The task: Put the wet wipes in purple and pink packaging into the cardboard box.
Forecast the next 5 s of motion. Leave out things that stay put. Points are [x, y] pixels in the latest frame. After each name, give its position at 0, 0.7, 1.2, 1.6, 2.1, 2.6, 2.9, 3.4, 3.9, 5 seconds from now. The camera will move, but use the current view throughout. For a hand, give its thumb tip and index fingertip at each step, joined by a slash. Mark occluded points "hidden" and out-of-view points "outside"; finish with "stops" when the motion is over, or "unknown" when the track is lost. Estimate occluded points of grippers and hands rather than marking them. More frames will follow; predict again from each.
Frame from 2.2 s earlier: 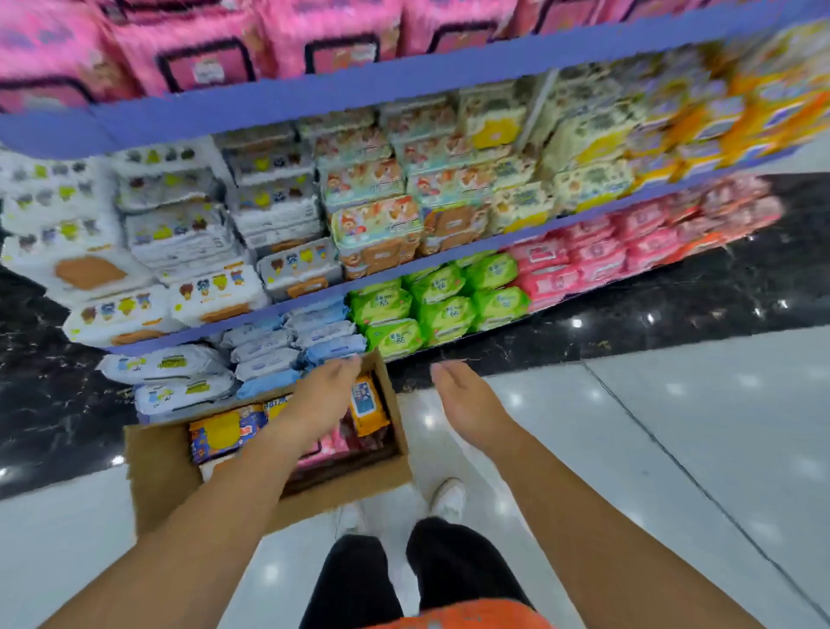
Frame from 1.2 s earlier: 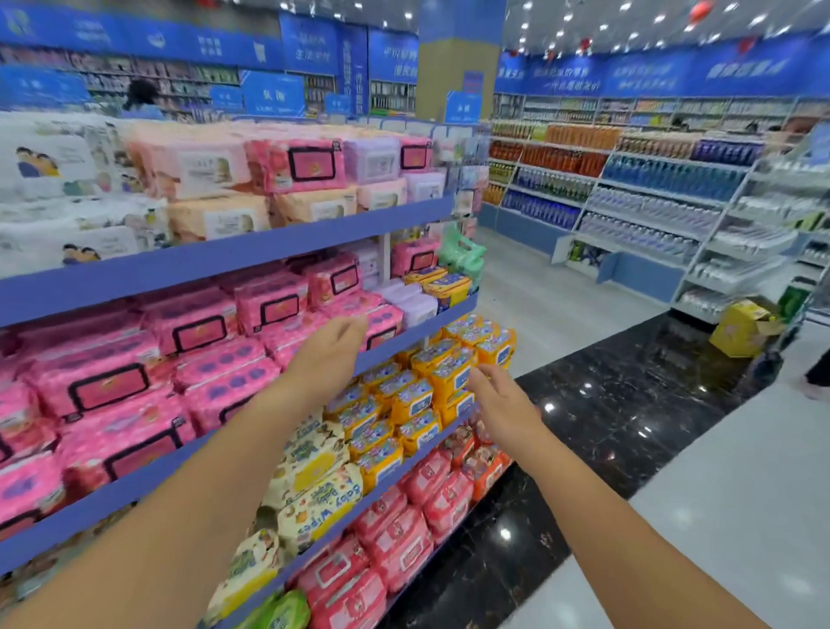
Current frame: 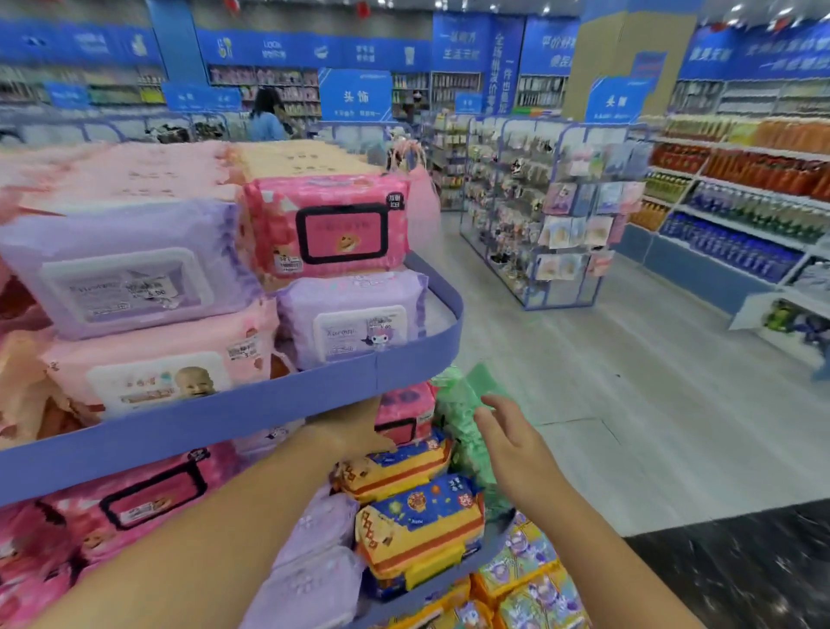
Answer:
pink wet wipes pack with black-rimmed lid: [402, 415] [406, 501] [345, 476] [396, 409] [172, 498] hidden hidden hidden hidden hidden
purple wet wipes pack: [130, 272] [130, 272] [130, 272] [149, 264] outside hidden hidden hidden hidden hidden
left hand: [394, 442]/[383, 392] [422, 516]/[402, 504] [142, 351]/[125, 289] [176, 297]/[115, 235] outside unknown
right hand: [480, 406]/[480, 392] [447, 440]/[448, 421] [403, 422]/[412, 370] [442, 307]/[423, 304] [164, 388]/[169, 373] unknown

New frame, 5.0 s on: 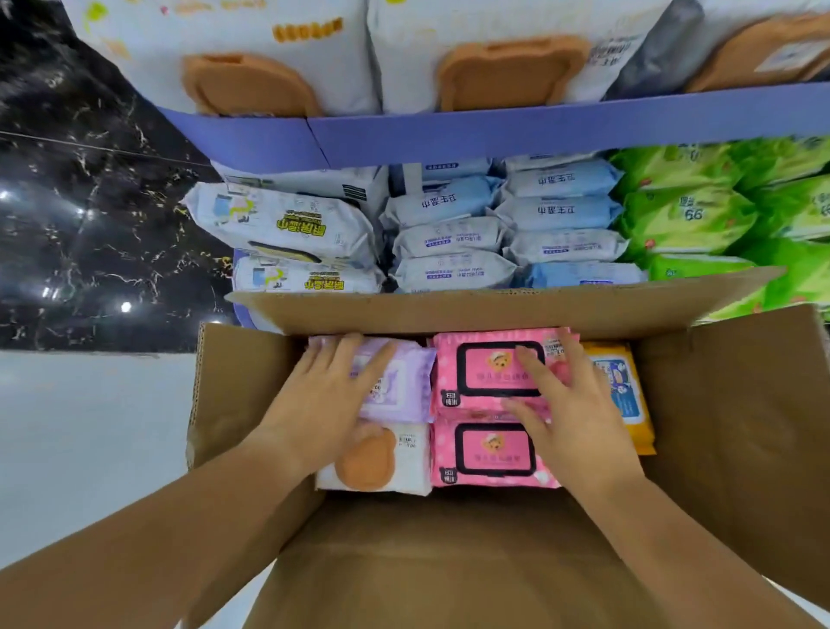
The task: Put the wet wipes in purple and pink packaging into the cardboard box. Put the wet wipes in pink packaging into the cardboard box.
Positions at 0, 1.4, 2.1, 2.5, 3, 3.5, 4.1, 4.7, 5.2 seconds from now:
purple wet wipes pack: [380, 379] [362, 364] stops

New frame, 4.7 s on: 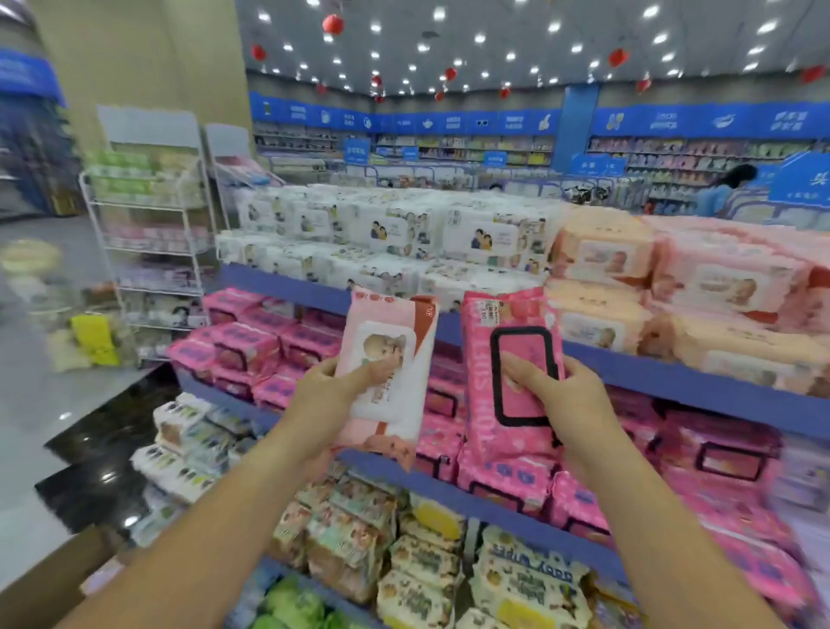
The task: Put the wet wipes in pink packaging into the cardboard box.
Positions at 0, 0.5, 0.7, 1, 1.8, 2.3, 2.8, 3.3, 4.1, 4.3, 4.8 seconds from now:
pale pink wipes pack with baby picture: [385, 374] outside outside outside [38, 609] [67, 618] [74, 614] [68, 616] [61, 614] stops
pink wet wipes pack with black-rimmed lid: [514, 374] [116, 508] [29, 537] [34, 563] outside outside outside outside stops
left hand: [394, 369]/[390, 374] outside outside outside [47, 596]/[54, 602] [74, 604]/[84, 615] [84, 600]/[89, 617] [75, 609]/[73, 620] [61, 582]/[51, 596] [49, 557]/[44, 577] [44, 481]/[78, 488]
right hand: [500, 362]/[516, 354] [85, 494]/[123, 492] outside/[48, 524] [26, 549]/[51, 554] outside/[121, 625] outside outside outside [87, 615]/[86, 626] [67, 596]/[74, 608] [31, 570]/[70, 570]

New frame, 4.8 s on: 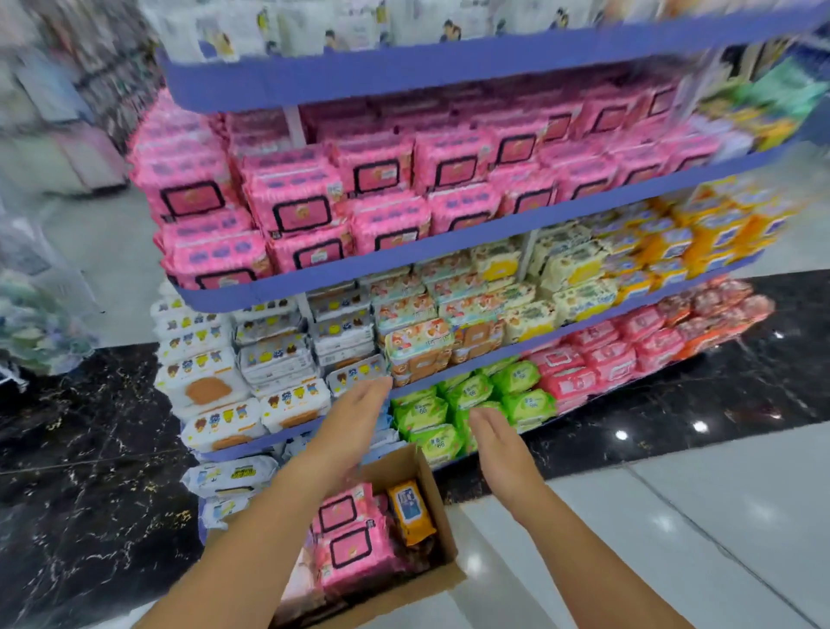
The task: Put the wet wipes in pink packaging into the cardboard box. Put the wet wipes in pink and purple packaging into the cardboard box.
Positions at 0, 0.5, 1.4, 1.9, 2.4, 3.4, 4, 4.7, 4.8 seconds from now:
purple wipes pack with cartoon character: hidden outside outside outside outside outside outside outside [826, 211]
left hand: [388, 372]/[388, 372] [616, 101]/[589, 115] outside outside outside outside outside outside outside
right hand: [473, 411]/[469, 403] [700, 159]/[666, 167] outside outside outside outside outside outside/[811, 190] outside/[786, 227]

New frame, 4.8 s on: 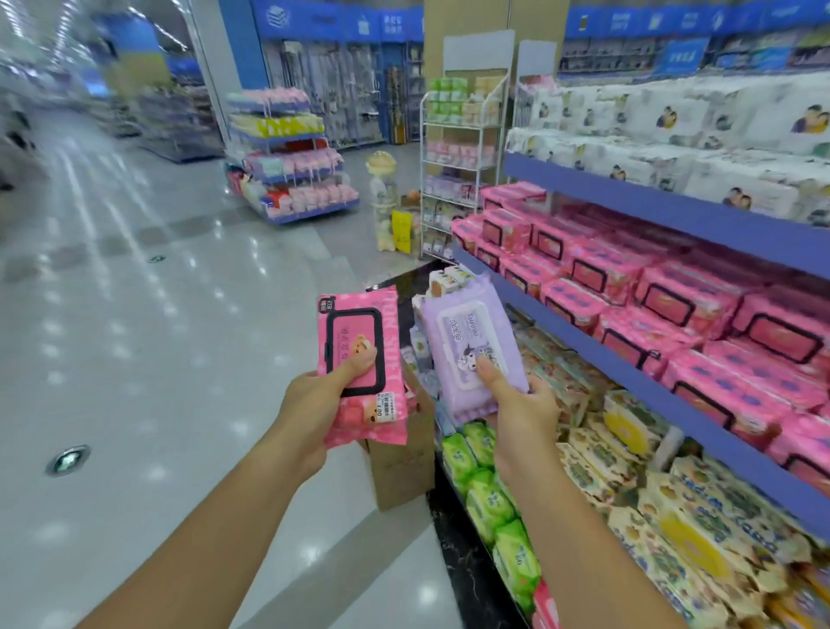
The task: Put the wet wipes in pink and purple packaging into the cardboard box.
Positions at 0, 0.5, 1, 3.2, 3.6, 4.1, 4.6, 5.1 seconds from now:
pink wet wipes pack with black-rimmed lid: [361, 364] [303, 299] [329, 294] [397, 405] [405, 409] [400, 406] stops
purple wipes pack with cartoon character: [471, 346] [378, 292] [376, 313] hidden hidden hidden hidden hidden
left hand: [376, 353]/[377, 364] [307, 279]/[309, 292] [333, 284]/[334, 295] [396, 401]/[396, 408] [392, 409]/[408, 392] [388, 390]/[389, 395] [392, 330]/[389, 339] [383, 262]/[391, 280]
right hand: [477, 359]/[491, 373] [376, 295]/[392, 304] [371, 319]/[382, 329] [390, 392]/[396, 408] [394, 412]/[403, 412] [393, 409]/[395, 411] [387, 355]/[390, 366] [355, 303]/[366, 322]

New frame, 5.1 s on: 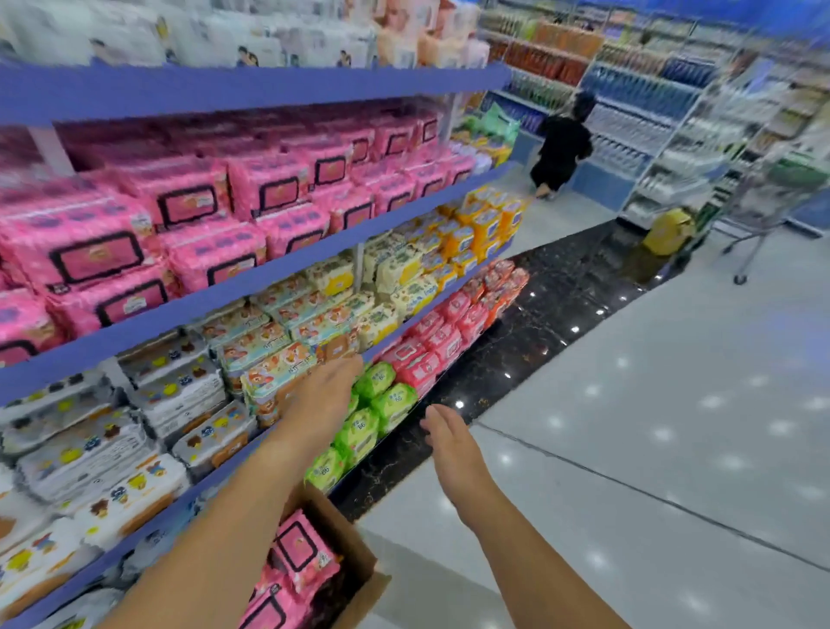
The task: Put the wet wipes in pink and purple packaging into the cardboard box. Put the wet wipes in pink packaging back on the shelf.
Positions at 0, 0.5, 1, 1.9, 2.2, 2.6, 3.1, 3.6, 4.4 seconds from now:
pink wet wipes pack with black-rimmed lid: [266, 610] [266, 610] [266, 610] [266, 610] [266, 610] [266, 610] [266, 610] [266, 610] [259, 628]
left hand: [364, 346]/[370, 353] [596, 294]/[568, 292] [712, 255]/[661, 243] outside [447, 45]/[425, 56] [263, 175]/[242, 185] outside outside outside
right hand: [434, 404]/[432, 401] [655, 351]/[613, 344] [779, 301]/[713, 284] [632, 85]/[583, 89] [550, 87]/[511, 90] [385, 170]/[350, 185] [173, 455]/[162, 469] [232, 600]/[236, 604] [262, 619]/[270, 619]

